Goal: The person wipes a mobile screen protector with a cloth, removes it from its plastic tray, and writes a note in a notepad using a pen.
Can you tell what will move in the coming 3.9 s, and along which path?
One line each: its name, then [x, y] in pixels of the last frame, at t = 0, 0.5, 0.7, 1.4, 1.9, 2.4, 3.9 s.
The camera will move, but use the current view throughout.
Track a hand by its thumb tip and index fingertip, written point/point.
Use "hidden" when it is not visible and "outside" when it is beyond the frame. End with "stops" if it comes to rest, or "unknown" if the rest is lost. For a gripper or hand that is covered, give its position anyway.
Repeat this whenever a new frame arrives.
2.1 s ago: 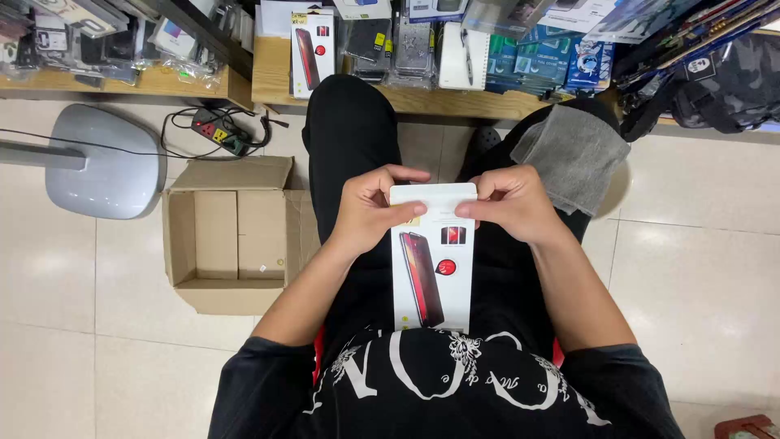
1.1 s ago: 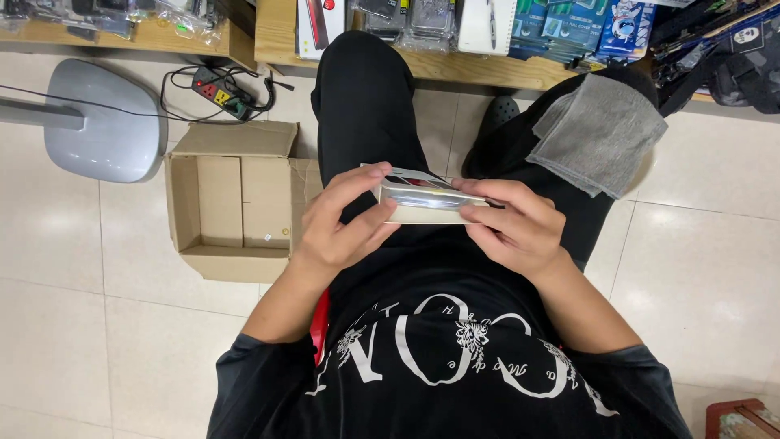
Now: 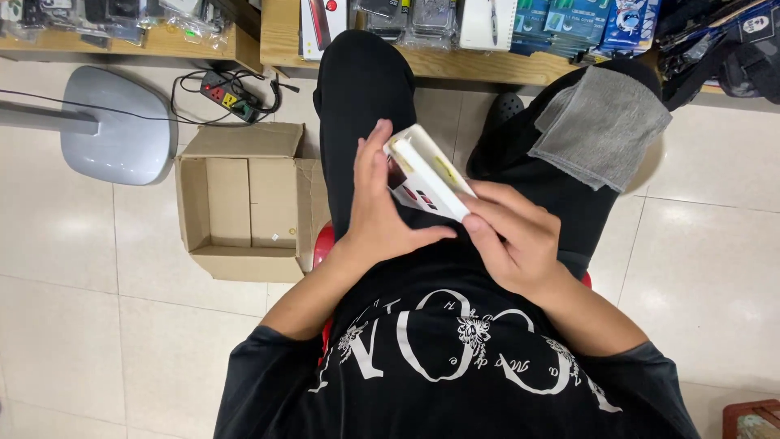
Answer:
white screen protector box: [427, 180] [373, 110] [386, 110] [398, 110] [458, 209] [460, 214] [453, 211]
left hand: [456, 225]/[374, 146] [366, 90]/[404, 83] [354, 73]/[410, 79] [399, 162]/[427, 82] [463, 244]/[460, 153] [451, 269]/[474, 171] [453, 241]/[431, 172]
right hand: [465, 213]/[454, 198] [436, 213]/[436, 172] [440, 186]/[448, 178] [458, 217]/[465, 189] [508, 261]/[485, 232] [470, 234]/[479, 228] [465, 249]/[479, 222]

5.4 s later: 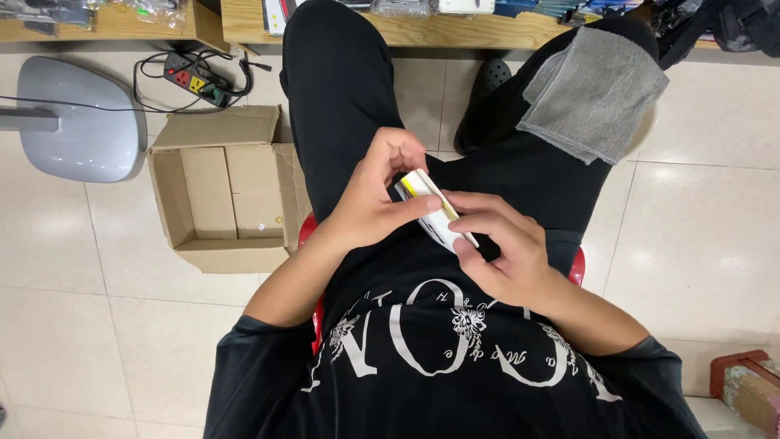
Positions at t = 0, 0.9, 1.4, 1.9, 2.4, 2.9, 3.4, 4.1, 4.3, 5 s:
white screen protector box: [431, 210] [445, 193] [430, 171] [409, 141] [345, 78] [301, 67] [311, 85] [293, 39] [293, 50] [256, 129]
gray cleaning cloth: [594, 95] [594, 95] [594, 95] [594, 95] [594, 95] [594, 95] [594, 95] [594, 95] [594, 95] [587, 111]
left hand: [440, 204]/[421, 159] [435, 182]/[447, 153] [454, 162]/[437, 135] [398, 109]/[382, 79] [324, 78]/[323, 63] [264, 66]/[293, 44] [274, 87]/[294, 67] [284, 34]/[278, 30] [284, 47]/[269, 40] [240, 138]/[223, 125]
right hand: [457, 237]/[449, 223] [464, 205]/[471, 183] [462, 153]/[448, 135] [460, 145]/[492, 86] [412, 167]/[420, 125] [415, 172]/[405, 134] [404, 161]/[400, 124] [552, 150]/[576, 133] [558, 143]/[579, 127] [618, 122]/[638, 124]

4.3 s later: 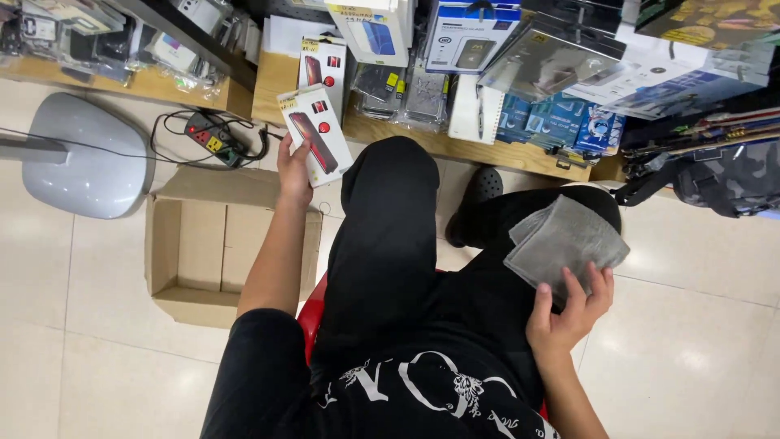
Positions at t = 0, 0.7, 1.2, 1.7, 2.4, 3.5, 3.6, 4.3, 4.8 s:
white screen protector box: [314, 134] [267, 200] [226, 197] [211, 249] [255, 237] [240, 224] [251, 224] stops
gray cleaning cloth: [565, 244] [571, 246] [560, 234] [528, 176] [555, 199] [535, 198] [528, 189] [512, 195] [510, 199]
left hand: [308, 139]/[296, 129] [253, 216]/[239, 200] [216, 226]/[206, 215] [208, 270]/[200, 266] [250, 252]/[246, 247] [275, 219]/[254, 208] [283, 196]/[261, 178] [314, 128]/[312, 128] [305, 103]/[311, 111]
right hand: [544, 281]/[563, 271] [595, 264]/[612, 267] [586, 243]/[583, 207] [549, 180]/[540, 152] [560, 205]/[574, 163] [582, 200]/[564, 159] [570, 206]/[549, 169] [548, 175]/[527, 172] [547, 178]/[528, 176]

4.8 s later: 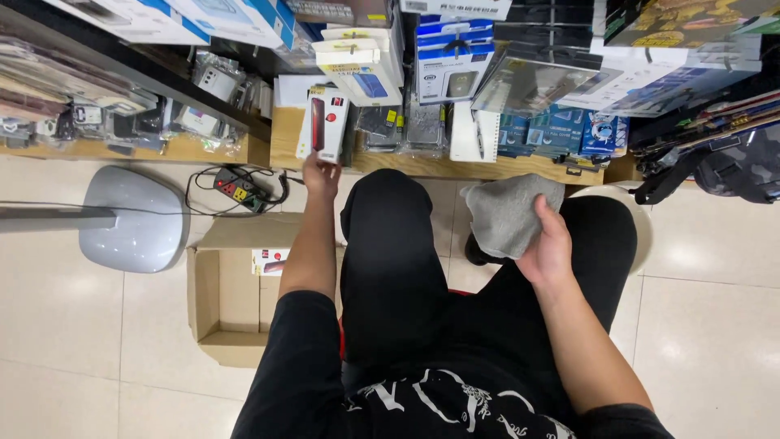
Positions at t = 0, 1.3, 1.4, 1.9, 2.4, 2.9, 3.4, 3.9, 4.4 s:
white screen protector box: [323, 124] [517, 207] [491, 217] [450, 224] [453, 250] [432, 238] [412, 218] [443, 237] [410, 210]
gray cleaning cloth: [509, 215] [568, 263] [557, 253] [525, 240] [458, 244] [443, 266] [492, 269] [451, 266] [441, 309]
left hand: [313, 148]/[319, 155] [490, 289]/[478, 216] [451, 271]/[473, 221] [415, 221]/[457, 209] [428, 238]/[476, 243] [391, 234]/[449, 221] [394, 233]/[409, 186] [414, 255]/[450, 219] [382, 233]/[420, 185]
right hand: [540, 191]/[523, 191] [554, 247]/[534, 245] [542, 251]/[525, 252] [535, 246]/[524, 232] [432, 341]/[426, 242] [396, 333]/[399, 286] [532, 264]/[513, 247] [420, 323]/[417, 270] [440, 354]/[425, 310]

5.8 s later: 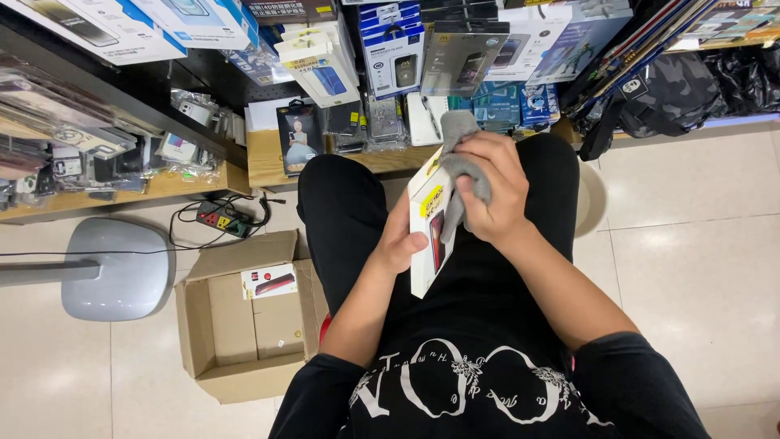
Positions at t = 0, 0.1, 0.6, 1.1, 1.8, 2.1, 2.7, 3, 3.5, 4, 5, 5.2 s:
white screen protector box: [431, 224] [435, 220] [431, 232] [434, 222] [423, 209] [410, 209] [352, 179] [357, 186] [418, 225] [390, 194] [344, 188] [370, 182]
gray cleaning cloth: [462, 171] [472, 171] [458, 178] [480, 171] [488, 160] [438, 159] [412, 236] [455, 226] [414, 180] [405, 216] [402, 240] [406, 236]
left hand: [432, 240]/[434, 167] [432, 241]/[424, 160] [430, 236]/[432, 167] [434, 222]/[435, 158] [392, 189]/[426, 162] [383, 177]/[422, 175] [313, 168]/[348, 140] [331, 174]/[336, 140] [396, 183]/[394, 144] [369, 182]/[360, 144] [293, 180]/[326, 152] [338, 177]/[363, 152]
right hand: [461, 181]/[453, 158] [491, 156]/[469, 147] [451, 179]/[446, 170] [502, 159]/[475, 163] [515, 137]/[492, 138] [401, 221]/[392, 175] [407, 291]/[388, 259] [484, 199]/[452, 193] [415, 221]/[397, 179] [404, 250]/[390, 210] [408, 280]/[386, 255] [414, 283]/[389, 249]

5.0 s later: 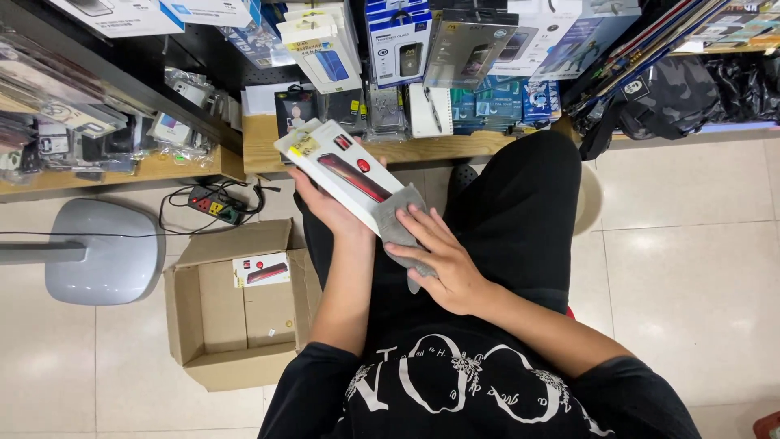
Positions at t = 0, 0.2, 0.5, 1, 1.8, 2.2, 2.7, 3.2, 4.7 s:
white screen protector box: [345, 177] [372, 172] [406, 191] [397, 192] [422, 204] [407, 190] [370, 173] [363, 174] [404, 186]
gray cleaning cloth: [405, 232] [409, 227] [423, 177] [416, 185] [430, 145] [439, 159] [440, 223] [460, 198] [457, 158]
left hand: [293, 166]/[327, 139] [340, 165]/[366, 141] [363, 170]/[399, 147] [364, 173]/[405, 160] [385, 184]/[404, 155] [362, 181]/[378, 144] [320, 168]/[326, 136] [319, 174]/[351, 126] [379, 187]/[427, 152]
right hand: [409, 271]/[387, 246] [416, 274]/[392, 240] [427, 223]/[409, 178] [398, 244]/[388, 200] [393, 228]/[379, 176] [440, 173]/[436, 130] [437, 223]/[429, 192] [487, 184]/[471, 161] [470, 240]/[447, 163]

